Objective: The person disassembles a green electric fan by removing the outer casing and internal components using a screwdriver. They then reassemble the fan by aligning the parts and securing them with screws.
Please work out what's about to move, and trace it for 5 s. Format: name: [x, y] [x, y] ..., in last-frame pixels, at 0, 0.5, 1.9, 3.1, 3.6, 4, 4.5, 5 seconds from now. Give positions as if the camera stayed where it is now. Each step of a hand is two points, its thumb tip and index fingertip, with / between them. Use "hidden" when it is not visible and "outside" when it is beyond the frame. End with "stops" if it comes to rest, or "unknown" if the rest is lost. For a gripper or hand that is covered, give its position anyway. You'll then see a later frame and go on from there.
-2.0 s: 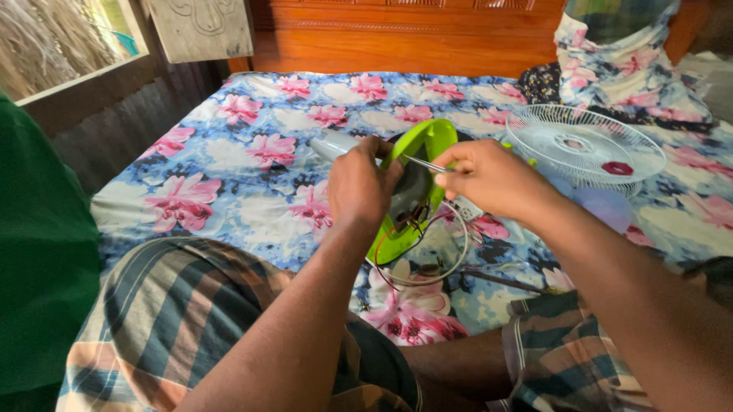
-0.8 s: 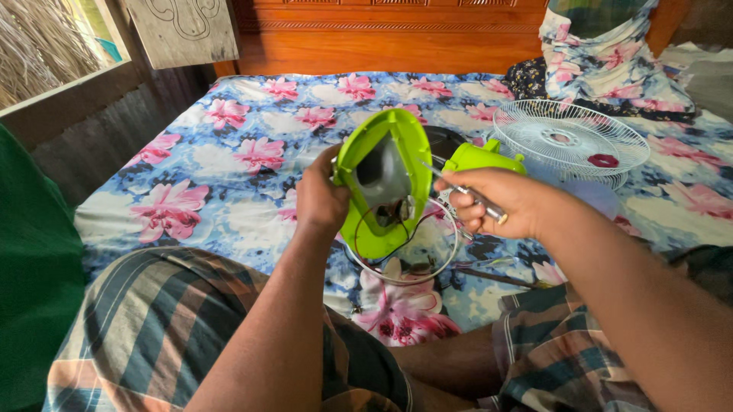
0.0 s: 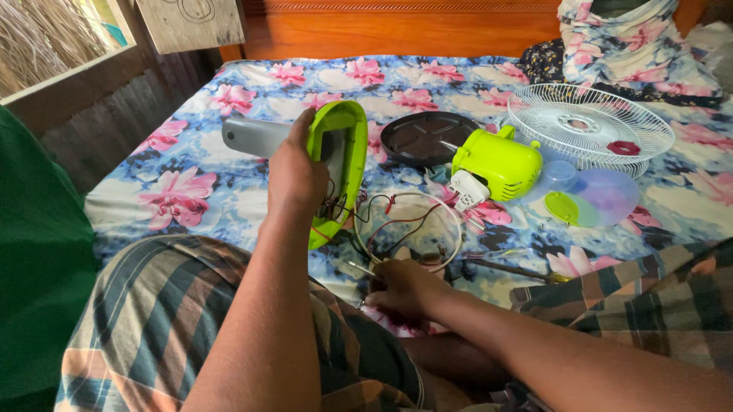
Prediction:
green fan base with grey neck and wires: [333, 169] [379, 206] [418, 210] [417, 211] [419, 212] [419, 212] [418, 210] [369, 178]
slim silver screwdriver: [369, 272] [439, 169] [457, 160] [446, 156] [445, 153] [448, 153] [450, 155] [451, 169]
left hand: [314, 162]/[311, 109] [355, 166]/[350, 141] [408, 176]/[404, 143] [408, 176]/[404, 143] [412, 174]/[406, 144] [412, 174]/[406, 145] [411, 175]/[405, 145] [342, 156]/[345, 119]
right hand: [371, 302]/[381, 287] [405, 177]/[405, 169] [424, 169]/[425, 164] [428, 170]/[428, 160] [430, 164]/[442, 175] [427, 164]/[430, 166] [428, 169]/[427, 165] [439, 153]/[434, 139]

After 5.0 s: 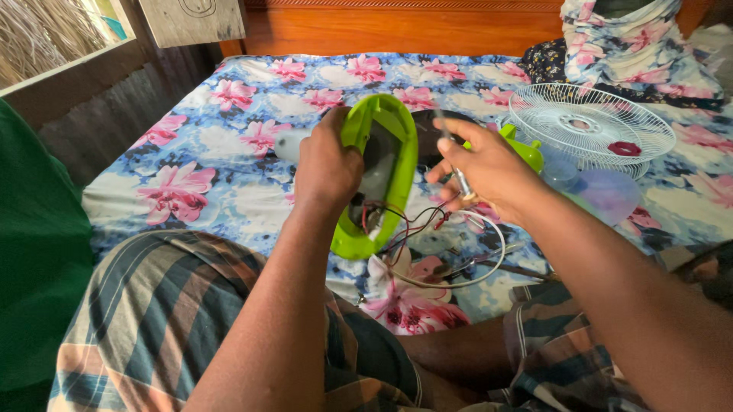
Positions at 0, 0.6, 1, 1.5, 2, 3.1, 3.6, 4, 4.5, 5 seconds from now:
green fan base with grey neck and wires: [373, 175] [376, 173] [377, 174] [383, 179] [385, 182] [388, 165] [377, 164] [368, 165] [391, 188] [411, 194]
slim silver screwdriver: [456, 167] [412, 159] [411, 164] [425, 179] [417, 168] [459, 186] [370, 255] [372, 259] [441, 188] [453, 164]
left hand: [346, 152]/[350, 115] [350, 152]/[360, 117] [351, 152]/[361, 118] [359, 156]/[373, 125] [367, 158]/[386, 128] [358, 179]/[358, 157] [346, 159]/[344, 135] [338, 167]/[346, 136] [364, 167]/[362, 136] [405, 174]/[402, 145]
right hand: [444, 151]/[438, 136] [426, 170]/[413, 158] [423, 168]/[419, 177] [423, 178]/[418, 188] [432, 176]/[427, 183] [440, 167]/[445, 181] [370, 284]/[364, 272] [363, 294]/[374, 286] [408, 182]/[415, 188] [427, 165]/[424, 160]

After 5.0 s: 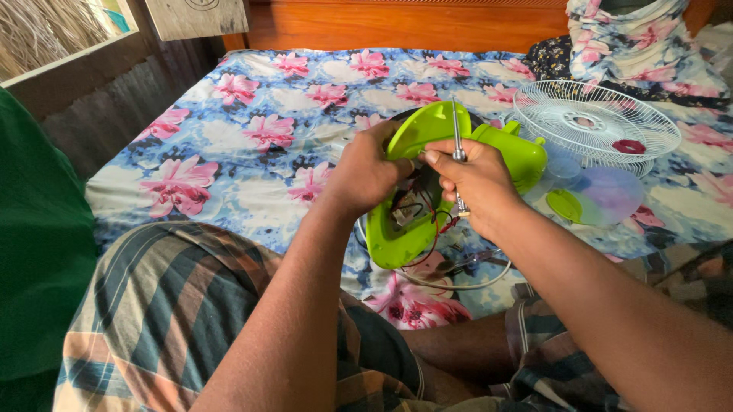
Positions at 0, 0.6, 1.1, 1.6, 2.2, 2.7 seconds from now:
left hand: [410, 166]/[407, 136] [414, 165]/[406, 136] [415, 163]/[407, 135] [418, 158]/[411, 134] stops

